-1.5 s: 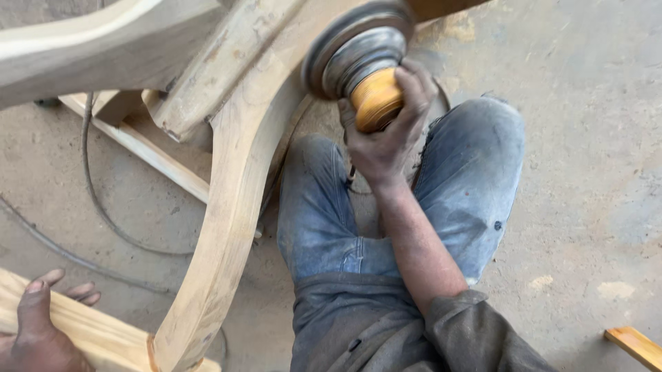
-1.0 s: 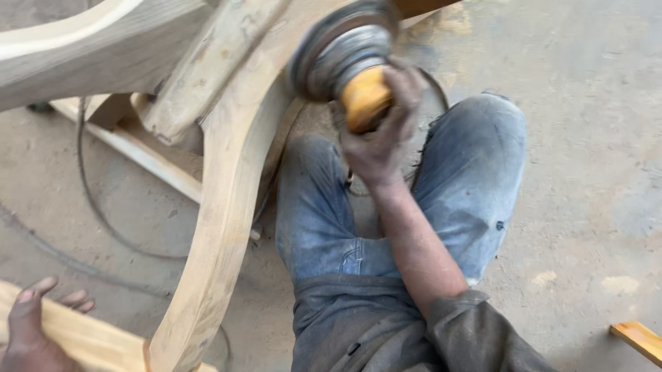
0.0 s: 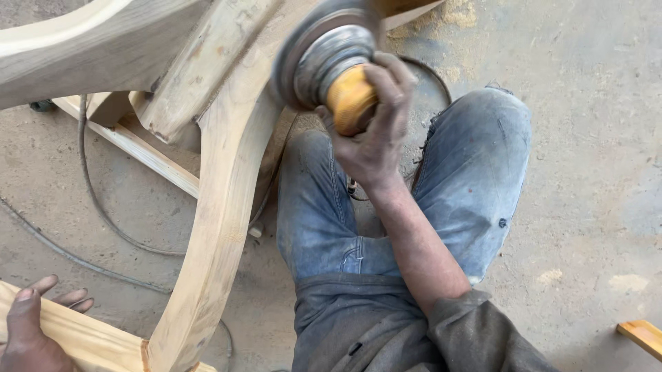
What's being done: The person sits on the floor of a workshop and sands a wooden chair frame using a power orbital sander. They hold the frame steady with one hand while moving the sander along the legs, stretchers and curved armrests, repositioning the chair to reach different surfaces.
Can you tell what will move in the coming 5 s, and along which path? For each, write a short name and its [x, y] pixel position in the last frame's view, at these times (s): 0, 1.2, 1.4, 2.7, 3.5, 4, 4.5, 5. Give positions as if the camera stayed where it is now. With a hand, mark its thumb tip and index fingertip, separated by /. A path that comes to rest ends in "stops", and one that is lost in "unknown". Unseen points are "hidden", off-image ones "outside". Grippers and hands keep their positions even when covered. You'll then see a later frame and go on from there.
orbital sander with yellow top: [337, 70] [347, 64] [302, 108] outside [657, 49] [651, 39] [426, 77] [332, 46]
left hand: [27, 296]/[49, 286] [26, 284]/[40, 274] [30, 289]/[32, 281] [117, 237]/[5, 230] [385, 53]/[384, 25] [364, 50]/[350, 17] [380, 230]/[326, 209] [415, 112]/[332, 63]
right hand: [317, 104]/[367, 69] [336, 97]/[357, 65] [318, 140]/[328, 105] [651, 16]/outside [651, 65]/outside [633, 58]/outside [412, 112]/[486, 56] [413, 100]/[340, 54]

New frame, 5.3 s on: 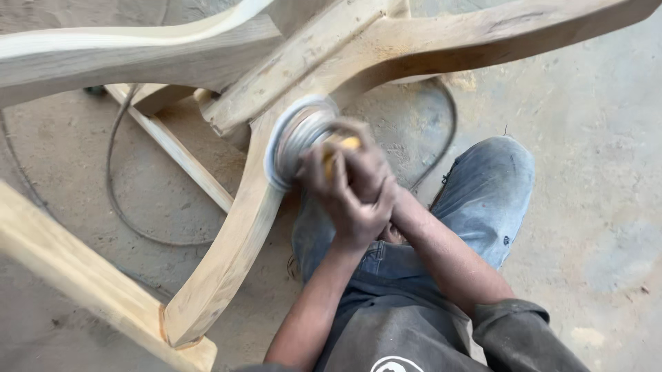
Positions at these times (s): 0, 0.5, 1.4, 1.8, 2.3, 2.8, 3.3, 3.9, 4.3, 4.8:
orbital sander with yellow top: [312, 143] [460, 67] [294, 186] [432, 71] [435, 79] [369, 100] [330, 107] [652, 63] [433, 107] [393, 80]
left hand: [396, 174]/[342, 150] [459, 163]/[432, 102] [381, 195]/[324, 184] [433, 150]/[405, 95] [436, 149]/[415, 95] [425, 149]/[375, 115] [405, 156]/[345, 127] [464, 205]/[465, 180] [389, 229]/[366, 218] [439, 145]/[381, 102]
right hand: [329, 161]/[326, 137] [470, 116]/[460, 84] [324, 190]/[316, 160] [408, 103]/[432, 74] [386, 119]/[423, 86] [368, 122]/[390, 92] [340, 139]/[343, 105] [616, 78]/outside [405, 131]/[489, 94] [374, 118]/[399, 89]

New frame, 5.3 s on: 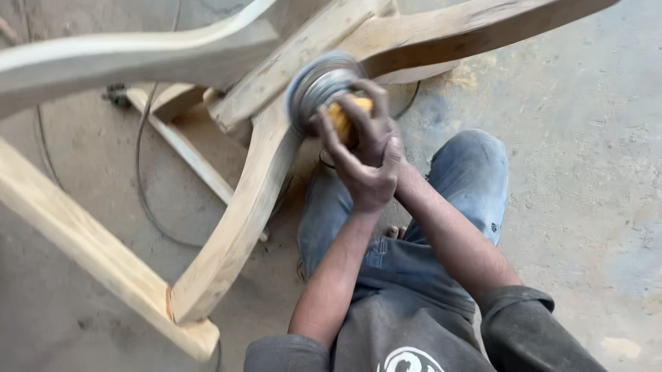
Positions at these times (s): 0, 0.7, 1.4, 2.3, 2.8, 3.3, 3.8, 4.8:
orbital sander with yellow top: [333, 99] [425, 56] [434, 70] [332, 104] [303, 154] [348, 116] [379, 88] [538, 23]
left hand: [396, 142]/[324, 115] [429, 145]/[373, 96] [441, 150]/[401, 97] [400, 160]/[335, 129] [383, 177]/[314, 169] [405, 164]/[349, 134] [418, 154]/[361, 115] [563, 130]/[523, 47]
right hand: [332, 130]/[345, 98] [376, 87]/[417, 66] [402, 112]/[439, 86] [343, 129]/[353, 100] [324, 174]/[319, 142] [353, 143]/[364, 116] [376, 123]/[381, 100] [494, 74]/[532, 33]

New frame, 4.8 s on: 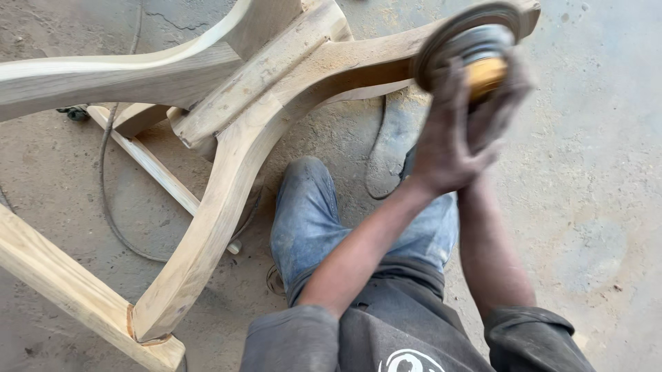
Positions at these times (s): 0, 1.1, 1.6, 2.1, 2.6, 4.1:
orbital sander with yellow top: [474, 56] [374, 103] [450, 76] [510, 64] [408, 75] [473, 51]
left hand: [500, 148]/[461, 77] [411, 173]/[344, 119] [474, 168]/[409, 98] [516, 169]/[460, 88] [440, 154]/[371, 97] [470, 148]/[459, 69]
right hand: [442, 98]/[470, 64] [352, 148]/[357, 124] [417, 124]/[434, 91] [474, 114]/[505, 79] [399, 127]/[377, 104] [424, 95]/[476, 72]

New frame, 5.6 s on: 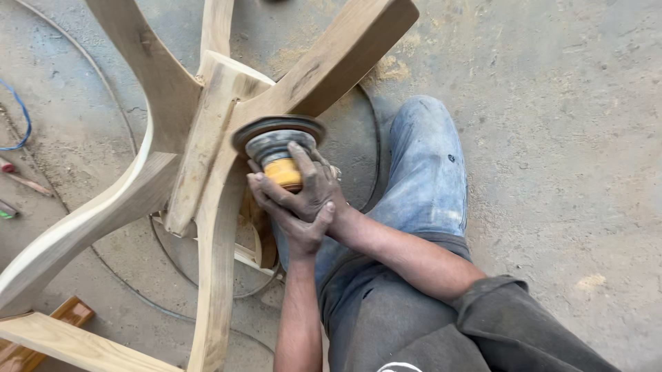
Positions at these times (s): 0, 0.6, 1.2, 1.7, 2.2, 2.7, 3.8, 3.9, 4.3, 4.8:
orbital sander with yellow top: [280, 151] [289, 130] [366, 95] [458, 67] [361, 86] [298, 126] [318, 109] [386, 49] [339, 88] [263, 216]
left hand: [335, 199]/[249, 169] [347, 192]/[259, 165] [416, 174]/[324, 126] [475, 172]/[377, 103] [424, 155]/[330, 131] [380, 186]/[304, 155] [408, 175]/[309, 142] [484, 139]/[368, 90] [420, 161]/[303, 134] [337, 211]/[268, 233]
right hand: [278, 192]/[272, 163] [286, 182]/[278, 160] [357, 135]/[373, 92] [438, 103]/[454, 62] [371, 127]/[372, 84] [309, 176]/[298, 144] [363, 157]/[350, 107] [429, 99]/[448, 39] [354, 123]/[363, 88] [286, 229]/[263, 212]

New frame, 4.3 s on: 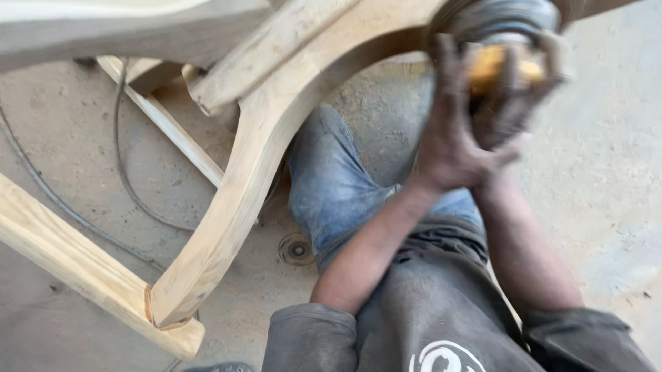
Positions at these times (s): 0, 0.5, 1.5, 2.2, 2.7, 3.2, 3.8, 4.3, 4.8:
orbital sander with yellow top: [501, 37] [317, 140] [271, 214] [278, 165] [278, 209] [193, 221] [223, 130] [278, 100] [274, 127]
left hand: [527, 150]/[454, 61] [402, 168]/[318, 161] [382, 234]/[310, 230] [380, 170]/[301, 168] [180, 324]/[115, 317] [114, 294]/[61, 255] [65, 310]/[52, 243] [85, 290]/[61, 253] [97, 307]/[71, 264]
right hand: [468, 87]/[518, 51] [328, 166]/[328, 133] [300, 241]/[278, 230] [308, 182]/[291, 165] [307, 218]/[284, 214] [234, 237]/[200, 244] [238, 151]/[235, 105] [287, 120]/[284, 79] [281, 153]/[285, 103]

